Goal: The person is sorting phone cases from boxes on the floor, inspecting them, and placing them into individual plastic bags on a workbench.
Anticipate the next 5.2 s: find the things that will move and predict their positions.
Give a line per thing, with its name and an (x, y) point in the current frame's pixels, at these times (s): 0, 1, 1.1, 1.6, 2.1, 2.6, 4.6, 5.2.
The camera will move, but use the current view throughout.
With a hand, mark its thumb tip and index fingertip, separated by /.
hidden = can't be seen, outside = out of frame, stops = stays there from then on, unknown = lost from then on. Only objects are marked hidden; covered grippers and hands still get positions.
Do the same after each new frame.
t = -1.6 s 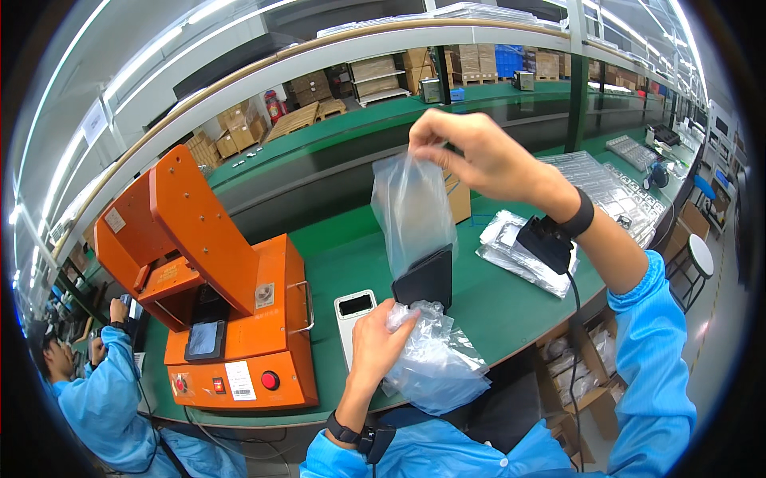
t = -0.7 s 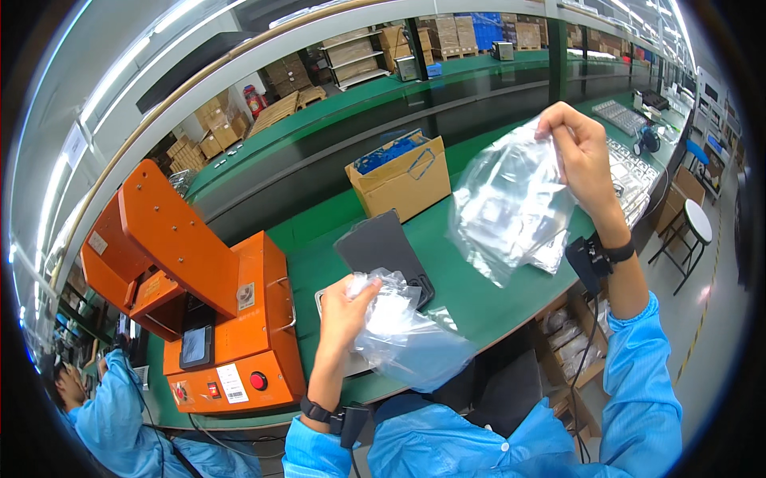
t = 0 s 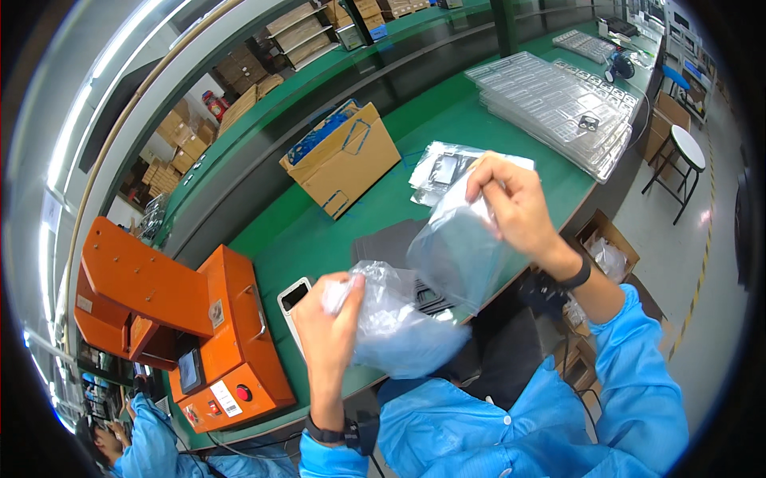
clear plastic bag: (461, 249) (575, 357) (572, 363) (552, 320) (592, 333) (563, 378) hidden hidden
bunch of crumpled plastic bags: (395, 323) (539, 323) (538, 323) (549, 318) (592, 333) (563, 378) hidden hidden
stack of dark gray phone back covers: (393, 251) (393, 251) (393, 251) (393, 251) (393, 251) (393, 251) (396, 265) (399, 268)
left hand: (357, 284)/(347, 280) (530, 322)/(557, 306) (530, 324)/(556, 301) (543, 310)/(551, 302) (592, 336)/(601, 331) (478, 321)/(488, 318) (416, 285)/(375, 275) (405, 287)/(373, 271)
right hand: (483, 182)/(473, 199) (538, 340)/(549, 320) (541, 337)/(553, 318) (567, 344)/(569, 292) (591, 336)/(593, 324) (569, 374)/(571, 376) (426, 281)/(435, 239) (422, 284)/(422, 250)

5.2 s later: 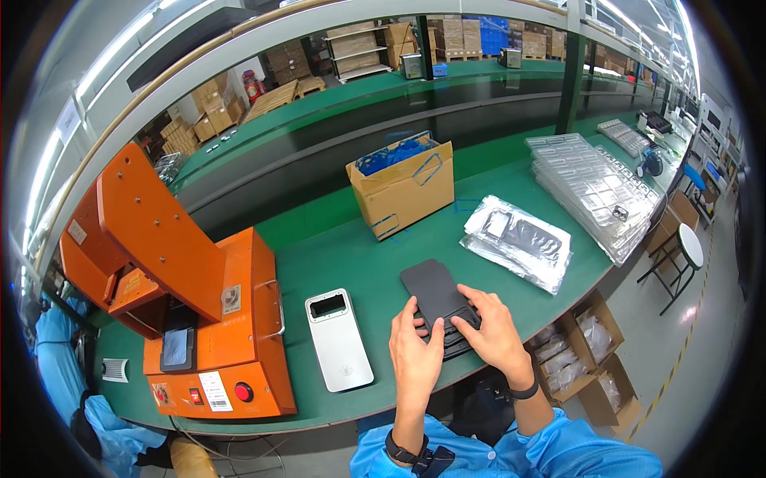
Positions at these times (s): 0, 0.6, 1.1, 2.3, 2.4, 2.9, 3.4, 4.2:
stack of dark gray phone back covers: (439, 301) (457, 298) (455, 316) (498, 363) (495, 365) (489, 376) (478, 369) (453, 351)
left hand: (439, 320)/(411, 298) (445, 328)/(431, 309) (452, 346)/(445, 332) (488, 414)/(439, 365) (487, 412)/(439, 365) (487, 403)/(452, 357) (471, 406)/(442, 356) (444, 354)/(431, 341)
right hand: (456, 320)/(463, 290) (462, 321)/(476, 274) (444, 370)/(497, 276) (525, 400)/(545, 310) (523, 400)/(542, 324) (521, 405)/(543, 324) (501, 403)/(520, 320) (523, 346)/(490, 346)

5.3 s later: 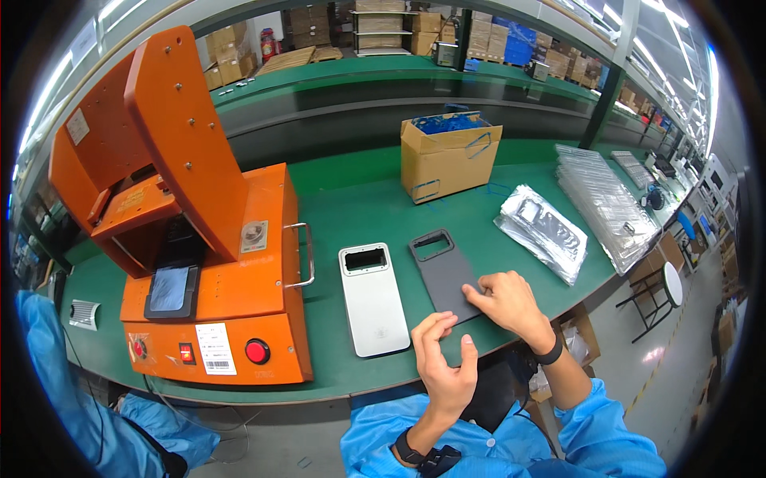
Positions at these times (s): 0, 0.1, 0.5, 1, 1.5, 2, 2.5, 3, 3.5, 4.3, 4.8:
dark phone covers wrapped in plastic bags: (545, 228) (545, 228) (545, 228) (535, 227) (540, 228) (538, 228) (539, 229) (532, 228) (542, 223) (550, 208) (547, 211)
left hand: (466, 336)/(452, 318) (464, 336)/(450, 318) (465, 339)/(460, 327) (466, 338)/(464, 331) (469, 340)/(468, 334) (472, 345)/(470, 335) (478, 347)/(473, 336) stops
right hand: (468, 291)/(489, 297) (464, 294)/(485, 292) (538, 251)/(555, 204) (531, 259)/(546, 204) (535, 254)/(545, 210) (533, 244)/(542, 219) (524, 240)/(536, 212) (518, 237)/(534, 219) (528, 221)/(531, 210) (539, 194)/(541, 199) (539, 202)/(537, 206)

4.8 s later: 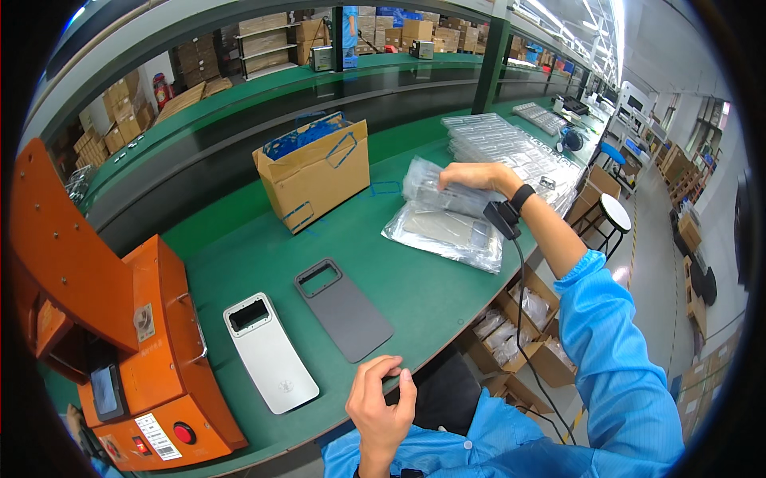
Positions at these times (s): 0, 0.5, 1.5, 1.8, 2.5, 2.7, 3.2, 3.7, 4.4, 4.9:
dark phone covers wrapped in plastic bags: (450, 194) (444, 217) (449, 191) (450, 187) (444, 195) (445, 187) (457, 172) (470, 172) (459, 272) (490, 297)
right hand: (438, 187)/(440, 190) (434, 241)/(425, 183) (448, 200)/(450, 187) (445, 186)/(438, 163) (435, 191)/(427, 173) (433, 184)/(427, 168) (446, 166)/(444, 141) (489, 169)/(501, 126) (493, 269)/(492, 232) (504, 313)/(498, 248)

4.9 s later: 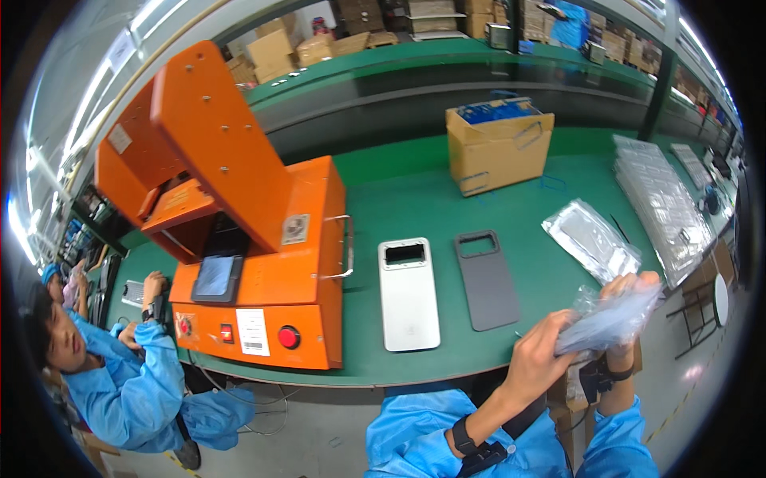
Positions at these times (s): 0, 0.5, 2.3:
dark phone covers wrapped in plastic bags: (610, 320) (610, 327) (550, 389)
left hand: (573, 342)/(568, 314) (554, 353)/(564, 325) (510, 445)/(543, 395)
right hand: (616, 339)/(633, 279) (575, 364)/(645, 275) (552, 415)/(576, 377)

